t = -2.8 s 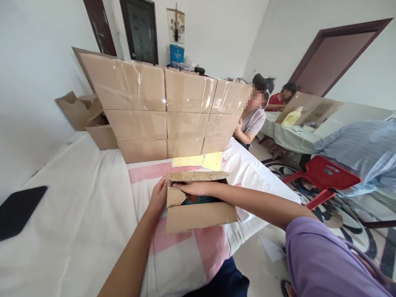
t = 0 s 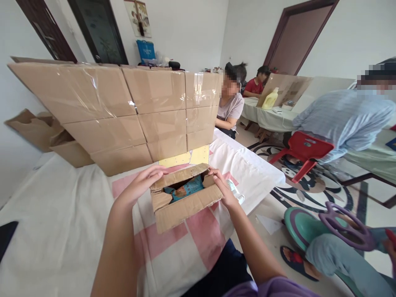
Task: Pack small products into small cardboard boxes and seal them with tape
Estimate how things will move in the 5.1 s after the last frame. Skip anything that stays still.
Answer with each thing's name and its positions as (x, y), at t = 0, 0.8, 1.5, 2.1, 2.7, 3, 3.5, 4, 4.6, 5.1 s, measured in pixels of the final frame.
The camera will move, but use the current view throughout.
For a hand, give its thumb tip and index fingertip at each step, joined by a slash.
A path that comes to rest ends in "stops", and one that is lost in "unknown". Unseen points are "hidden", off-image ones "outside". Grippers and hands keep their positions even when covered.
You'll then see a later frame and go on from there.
small cardboard box: (186, 197) (185, 205) (183, 197) (178, 193) (179, 192) (182, 192) stops
left hand: (164, 171)/(167, 172) (166, 203)/(168, 179) (160, 195)/(167, 178) (154, 185)/(161, 174) (166, 188)/(166, 173) (169, 184)/(174, 172) (191, 284)/(193, 284) (197, 290)/(195, 281) (193, 259)/(186, 248) (233, 294)/(222, 279)
right hand: (214, 175)/(208, 176) (209, 181)/(206, 182) (204, 184)/(205, 166) (202, 181)/(198, 170) (201, 181)/(198, 172) (211, 176)/(213, 167) (239, 190)/(233, 186) (239, 189)/(231, 189) (235, 182)/(227, 180) (227, 177)/(224, 180)

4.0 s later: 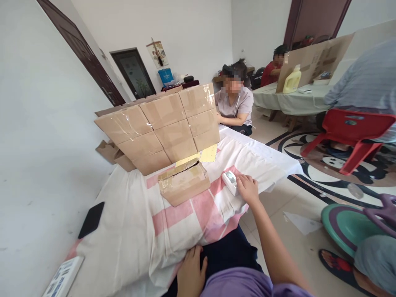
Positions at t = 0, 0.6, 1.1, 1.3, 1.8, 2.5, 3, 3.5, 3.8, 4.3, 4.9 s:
left hand: (202, 257)/(203, 252) (202, 236)/(199, 229) (224, 258)/(221, 251) (256, 235)/(258, 228) (235, 192)/(234, 183) (228, 185)/(230, 177) (231, 185)/(225, 179) (237, 183)/(234, 187) (235, 183)/(235, 184) (240, 181)/(233, 183) (249, 195)/(242, 198)
right hand: (238, 179)/(233, 180) (232, 172)/(227, 171) (227, 169)/(226, 172) (229, 167)/(227, 172) (231, 168)/(228, 172) unknown

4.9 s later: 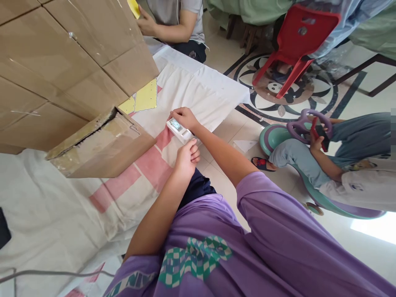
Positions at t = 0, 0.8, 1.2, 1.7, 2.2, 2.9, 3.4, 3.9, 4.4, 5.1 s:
left hand: (197, 139)/(189, 146) (188, 142)/(187, 146) (188, 133)/(195, 137) (194, 139)/(197, 139) (187, 141)/(191, 143) (192, 140)/(193, 139) (191, 139)/(190, 139) unknown

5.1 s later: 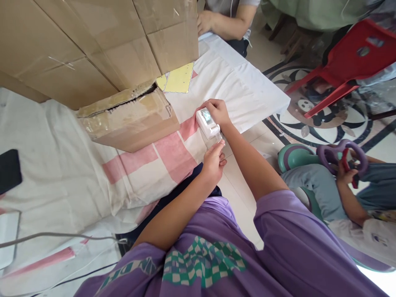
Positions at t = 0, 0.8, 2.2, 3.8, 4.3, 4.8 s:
strip of clear tape: (221, 137) (220, 136) (220, 140) (217, 144) (221, 153) (182, 164)
left hand: (228, 138)/(222, 145) (229, 135)/(224, 144) (223, 144)/(224, 143) (226, 145)/(224, 151) (241, 170)/(232, 170) (183, 166)/(184, 159)
right hand: (204, 102)/(202, 111) (204, 102)/(203, 110) (203, 104)/(202, 113) (204, 102)/(206, 113) (204, 102)/(202, 111) (220, 101)/(214, 104)

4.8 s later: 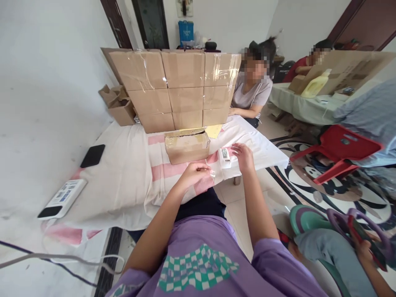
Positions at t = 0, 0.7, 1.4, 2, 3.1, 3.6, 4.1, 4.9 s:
small cardboard box: (187, 146) (187, 146) (187, 146) (187, 146) (187, 146) (184, 141) (186, 141) (190, 138)
strip of clear tape: (212, 172) (194, 165) (187, 165) (176, 172) (179, 140) (174, 136) stops
left hand: (213, 172)/(213, 171) (196, 167)/(196, 169) (188, 170)/(188, 171) (165, 183)/(166, 186) (168, 146)/(165, 139) (178, 149)/(173, 140) (179, 149)/(177, 141) (103, 151)/(94, 155)
right hand: (239, 145)/(234, 146) (195, 160)/(193, 160) (193, 168)/(187, 167) (185, 166)/(183, 166) (185, 136)/(186, 139) (177, 136)/(177, 137) (178, 136)/(180, 135) (176, 168)/(174, 170)

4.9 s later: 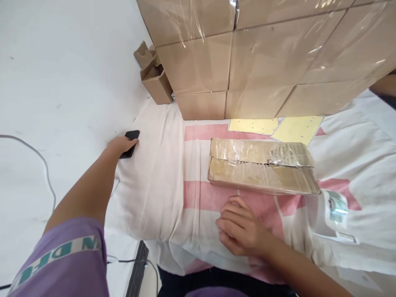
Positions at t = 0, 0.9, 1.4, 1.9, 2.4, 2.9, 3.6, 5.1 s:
small cardboard box: (262, 166) (262, 166) (262, 166) (262, 166) (253, 173) outside outside hidden
right hand: (223, 225)/(219, 230) (222, 232)/(219, 235) (226, 231)/(220, 232) (294, 207)/(319, 185) (285, 195)/(292, 152) outside (278, 100)/(295, 77) (170, 92)/(174, 91)

